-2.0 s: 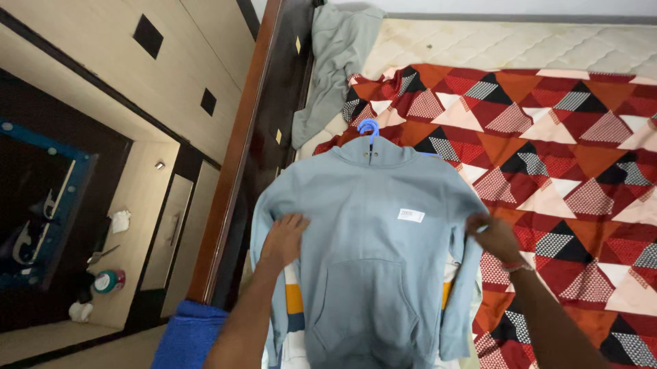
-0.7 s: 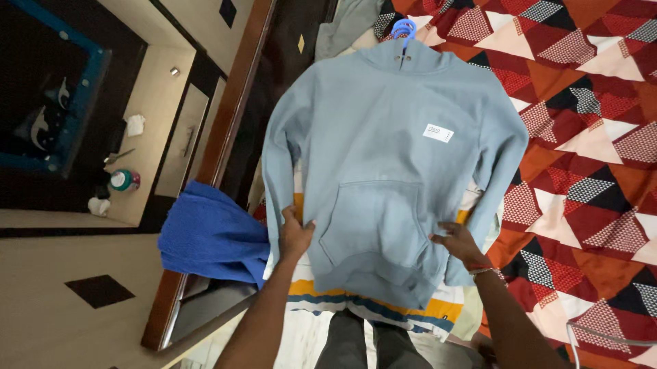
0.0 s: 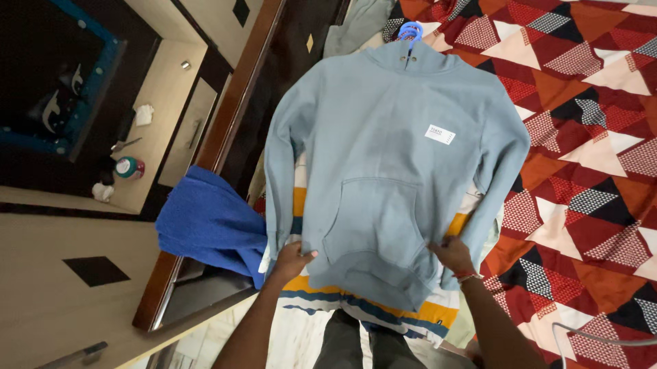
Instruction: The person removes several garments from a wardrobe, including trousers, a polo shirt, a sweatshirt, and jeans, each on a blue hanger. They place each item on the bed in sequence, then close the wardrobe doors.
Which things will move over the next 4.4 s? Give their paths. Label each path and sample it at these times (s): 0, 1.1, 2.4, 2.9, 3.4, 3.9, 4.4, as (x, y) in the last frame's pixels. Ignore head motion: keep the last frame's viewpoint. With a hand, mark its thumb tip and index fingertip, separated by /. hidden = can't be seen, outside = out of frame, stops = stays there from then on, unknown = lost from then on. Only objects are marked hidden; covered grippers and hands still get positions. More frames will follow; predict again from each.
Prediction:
light blue hooded sweatshirt: (388, 169) (387, 180) (389, 229) stops
left hand: (319, 253)/(312, 250) (304, 283)/(302, 270) (305, 296)/(304, 292) (289, 302)/(287, 284) outside outside outside
right hand: (425, 242)/(441, 244) (421, 293)/(428, 289) (463, 321)/(467, 314) (476, 322)/(466, 315) outside outside outside

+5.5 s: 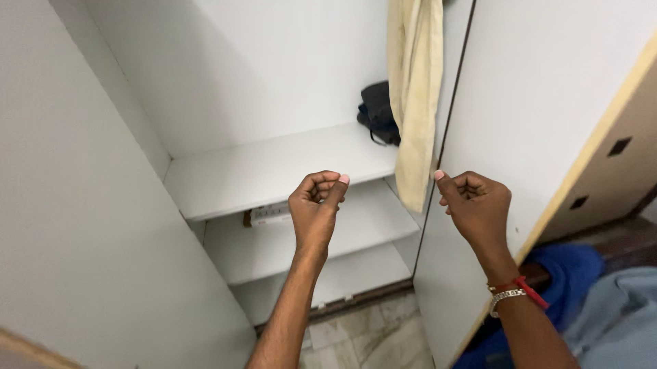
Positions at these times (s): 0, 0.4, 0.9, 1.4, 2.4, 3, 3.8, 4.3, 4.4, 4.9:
beige trousers on a blue hanger: (416, 82) (416, 82) (416, 82) (416, 82) (454, 21) (470, 30) (438, 34) (392, 88) (389, 104) (370, 132)
left hand: (345, 180)/(340, 180) (349, 112)/(343, 112) (353, 47)/(349, 47) outside outside outside outside (324, 22)/(304, 6) (318, 40)/(298, 20) (291, 74)/(274, 53)
right hand: (438, 173)/(441, 195) (428, 100)/(433, 119) (419, 36)/(428, 48) outside outside outside outside (455, 35)/(458, 8) (451, 53)/(453, 41) (417, 56)/(430, 44)

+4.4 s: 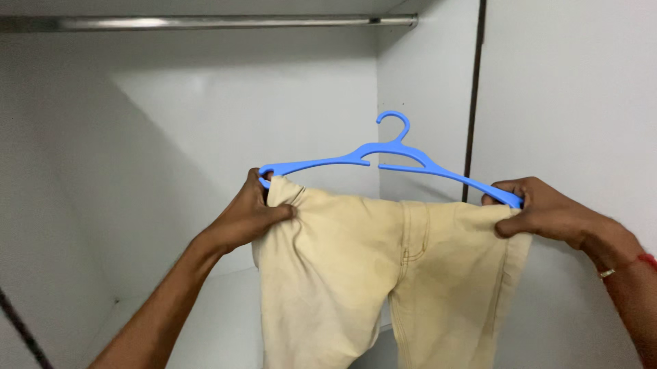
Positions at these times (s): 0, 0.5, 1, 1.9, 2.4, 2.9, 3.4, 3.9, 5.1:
beige trousers on a blue hanger: (395, 272) (371, 324) outside outside outside hidden hidden hidden hidden
left hand: (295, 212)/(270, 176) (241, 281)/(217, 241) outside/(101, 349) outside unknown
right hand: (496, 236)/(491, 215) (451, 246)/(463, 222) (433, 349)/(470, 278) outside unknown

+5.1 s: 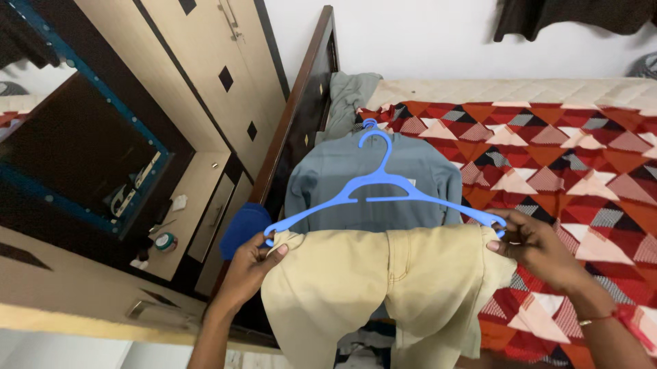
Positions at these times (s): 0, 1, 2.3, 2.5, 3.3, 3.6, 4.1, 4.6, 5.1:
beige trousers on a blue hanger: (388, 292) (373, 186) (364, 179) (365, 178) (370, 181) (370, 182) (373, 183) (380, 183) (386, 196)
left hand: (285, 248)/(287, 239) (307, 146)/(297, 143) (317, 173)/(311, 176) (313, 175)/(309, 183) (320, 223)/(308, 226) (314, 230)/(307, 239) (312, 268)/(307, 270) (322, 305)/(314, 310) (312, 336)/(306, 331)
right hand: (493, 248)/(483, 221) (437, 142)/(441, 130) (413, 159)/(419, 161) (418, 151)/(415, 155) (431, 195)/(432, 203) (427, 212)/(429, 221) (430, 253)/(430, 257) (448, 284)/(448, 278) (455, 313)/(449, 300)

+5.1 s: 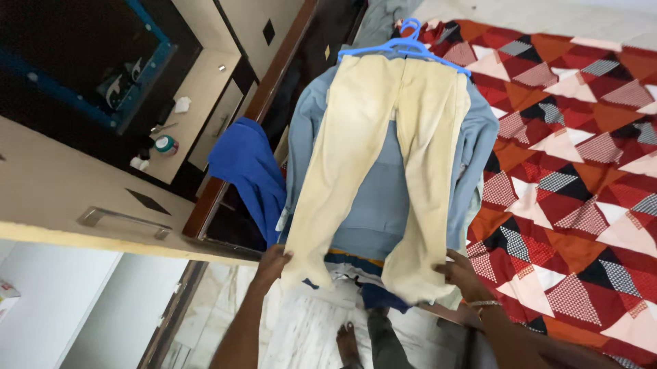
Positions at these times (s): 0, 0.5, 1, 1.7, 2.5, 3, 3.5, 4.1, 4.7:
light wood wardrobe door with black squares: (103, 205) (103, 205) (103, 205) (103, 205) (30, 125) (17, 102) outside outside outside
left hand: (294, 252)/(290, 246) (293, 271)/(290, 266) (256, 270)/(253, 268) outside outside outside outside outside outside
right hand: (434, 264)/(433, 251) (433, 267)/(438, 262) (357, 249)/(361, 249) (129, 187)/(166, 213) (0, 186)/(17, 153) (20, 193)/(66, 173) outside/(47, 207) outside/(6, 249) outside

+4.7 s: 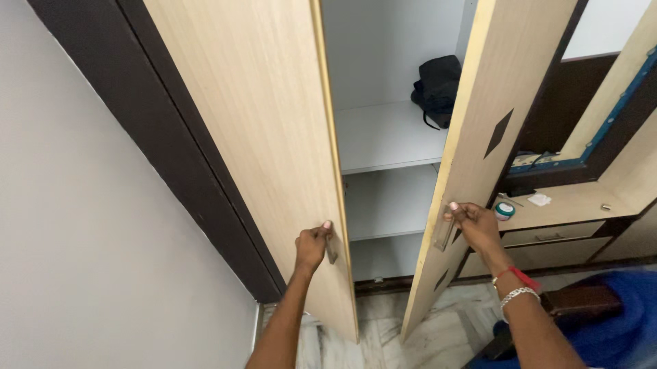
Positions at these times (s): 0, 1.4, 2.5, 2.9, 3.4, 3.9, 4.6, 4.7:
plain light wood wardrobe door: (272, 144) (289, 135) (278, 128) (277, 130) (279, 132) (285, 132) stops
light wood wardrobe door with black squares: (488, 144) (439, 128) (434, 125) (430, 124) (431, 126) stops
left hand: (327, 223)/(328, 235) (352, 183)/(353, 196) (350, 176)/(350, 186) (349, 173)/(350, 186) (350, 176)/(350, 187) (360, 190)/(346, 179) (336, 192)/(343, 193) (342, 197)/(348, 199)
right hand: (449, 203)/(447, 209) (386, 184)/(382, 197) (371, 171)/(368, 184) (368, 166)/(367, 179) (369, 167)/(366, 179) (364, 178)/(375, 169) (421, 196)/(421, 197) (426, 200)/(425, 201)

